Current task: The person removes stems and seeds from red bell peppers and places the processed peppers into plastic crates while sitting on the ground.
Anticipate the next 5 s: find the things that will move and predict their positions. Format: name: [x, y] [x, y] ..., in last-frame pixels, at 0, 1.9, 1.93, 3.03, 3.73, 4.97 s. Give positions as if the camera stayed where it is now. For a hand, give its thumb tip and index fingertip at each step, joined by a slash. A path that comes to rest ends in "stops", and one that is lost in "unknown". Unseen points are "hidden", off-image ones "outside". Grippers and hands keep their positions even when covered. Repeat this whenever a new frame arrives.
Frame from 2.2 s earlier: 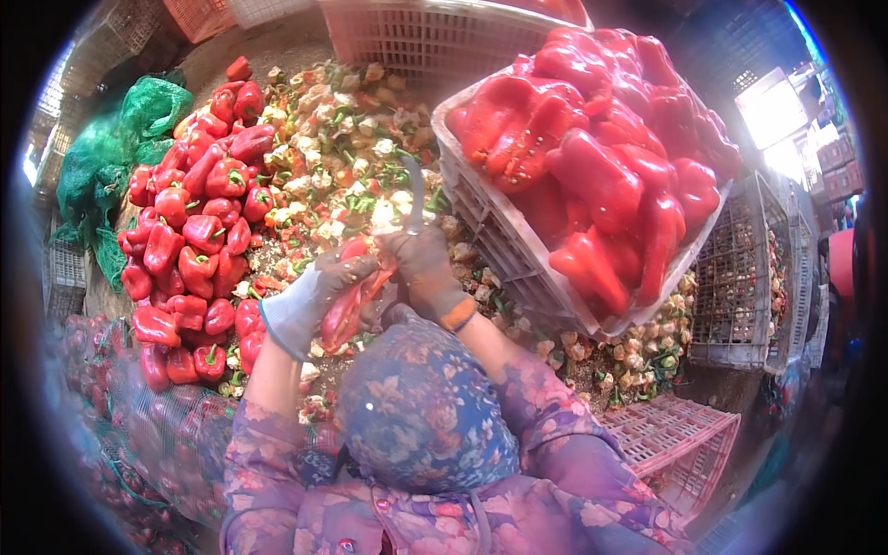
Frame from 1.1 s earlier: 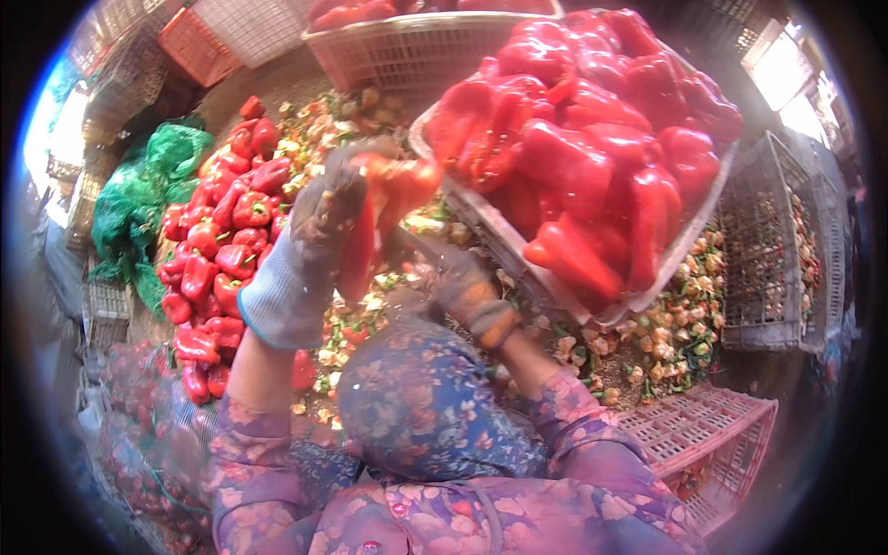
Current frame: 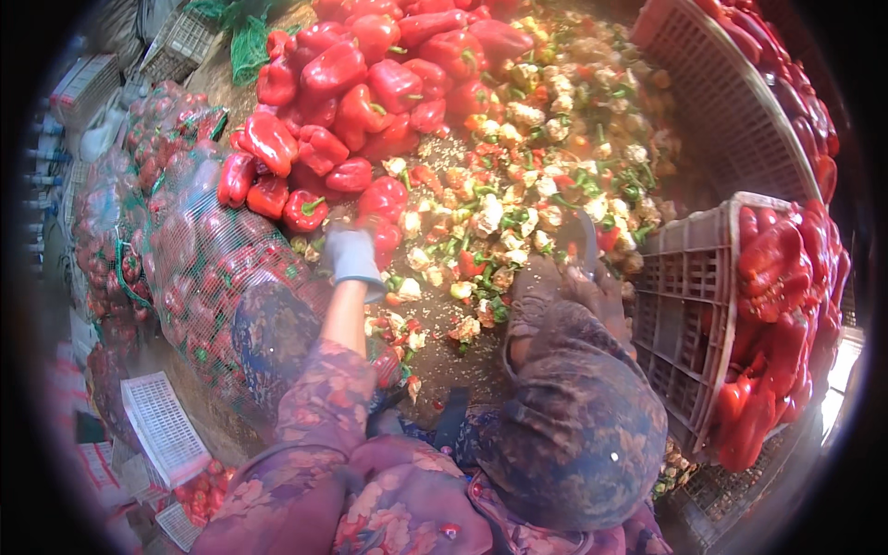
curved knife: [588, 241] [610, 171] [589, 156] [637, 196] [537, 179] [635, 170]
red bell pepper: [377, 236] [502, 170] [508, 182] [542, 236] [516, 267] [565, 219]
left hand: [369, 226]/[350, 202] [515, 171]/[478, 124] [520, 181]/[488, 131] [527, 226]/[519, 179] [504, 263]/[525, 235] [494, 235]/[509, 233]
right hand: [572, 269]/[571, 268] [561, 229]/[586, 181] [557, 228]/[584, 172] [571, 228]/[587, 203] [529, 255]/[531, 208] [597, 262]/[588, 250]

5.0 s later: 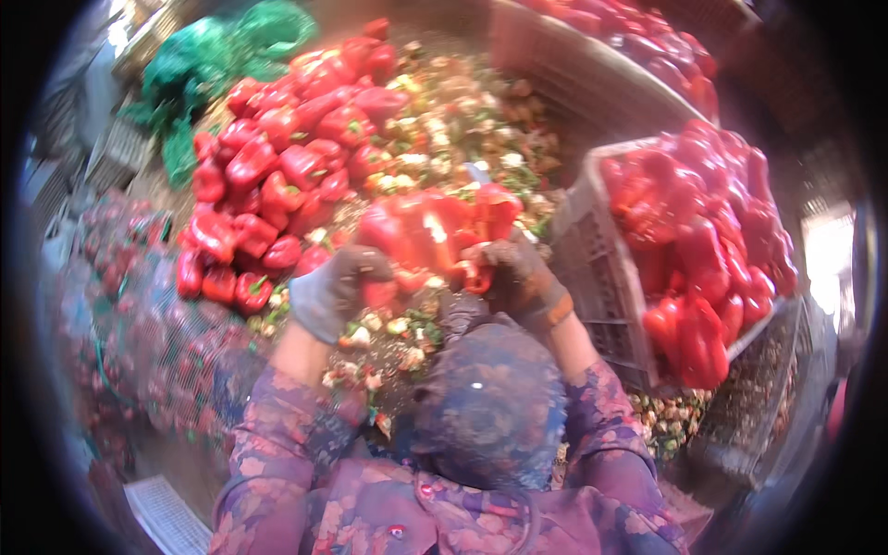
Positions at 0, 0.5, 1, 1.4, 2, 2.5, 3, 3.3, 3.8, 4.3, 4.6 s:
curved knife: [479, 176] [604, 188] [755, 222] [651, 212] [504, 209] [411, 248] [381, 223] [417, 238] [432, 215] [432, 212] [457, 206]
red bell pepper: [433, 236] [376, 169] [699, 275] hidden hidden hidden hidden hidden hidden hidden hidden
large red bell pepper: [314, 211] [314, 211] [314, 211] [314, 211] [314, 211] [292, 205] [326, 208] [330, 212] [384, 257] [392, 254] [398, 263]
left hand: [382, 267]/[394, 262] [346, 201]/[369, 170] [700, 268]/[667, 266] [445, 262]/[440, 266] [299, 224]/[272, 186] [293, 226]/[285, 194] [354, 241]/[320, 205] [352, 241]/[319, 209] [391, 287]/[367, 239] [397, 280]/[377, 230] [395, 283]/[381, 239]
right hand: [473, 259]/[466, 254] [750, 279]/[783, 257] [700, 294]/[706, 256] [770, 264]/[775, 247] [503, 254]/[500, 257] [412, 268]/[414, 272] [381, 259]/[386, 249] [419, 264]/[418, 251] [409, 270]/[403, 214] [414, 260]/[408, 222] [420, 257]/[419, 223]

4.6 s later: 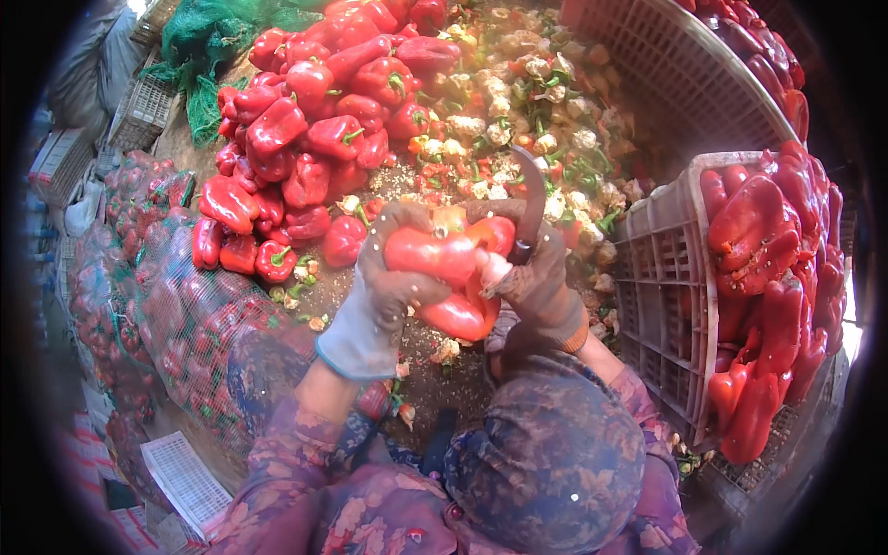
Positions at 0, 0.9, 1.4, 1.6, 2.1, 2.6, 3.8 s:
curved knife: [531, 197] [561, 200] [417, 232] [449, 224] hidden hidden [540, 192]
large red bell pepper: [448, 268] [455, 256] [442, 277] [461, 296] [448, 294] [431, 282] [415, 262]
left hand: [440, 286]/[427, 226] [408, 241]/[418, 206] [443, 269]/[454, 230] [440, 278]/[456, 229] [425, 284]/[447, 247] [392, 265]/[422, 234] [514, 250]/[503, 228]
right hand: [477, 260]/[479, 211] [527, 250]/[526, 213] [468, 256]/[454, 205] [461, 266]/[459, 217] [449, 237]/[464, 191] [506, 204]/[512, 193] [516, 199]/[502, 207]

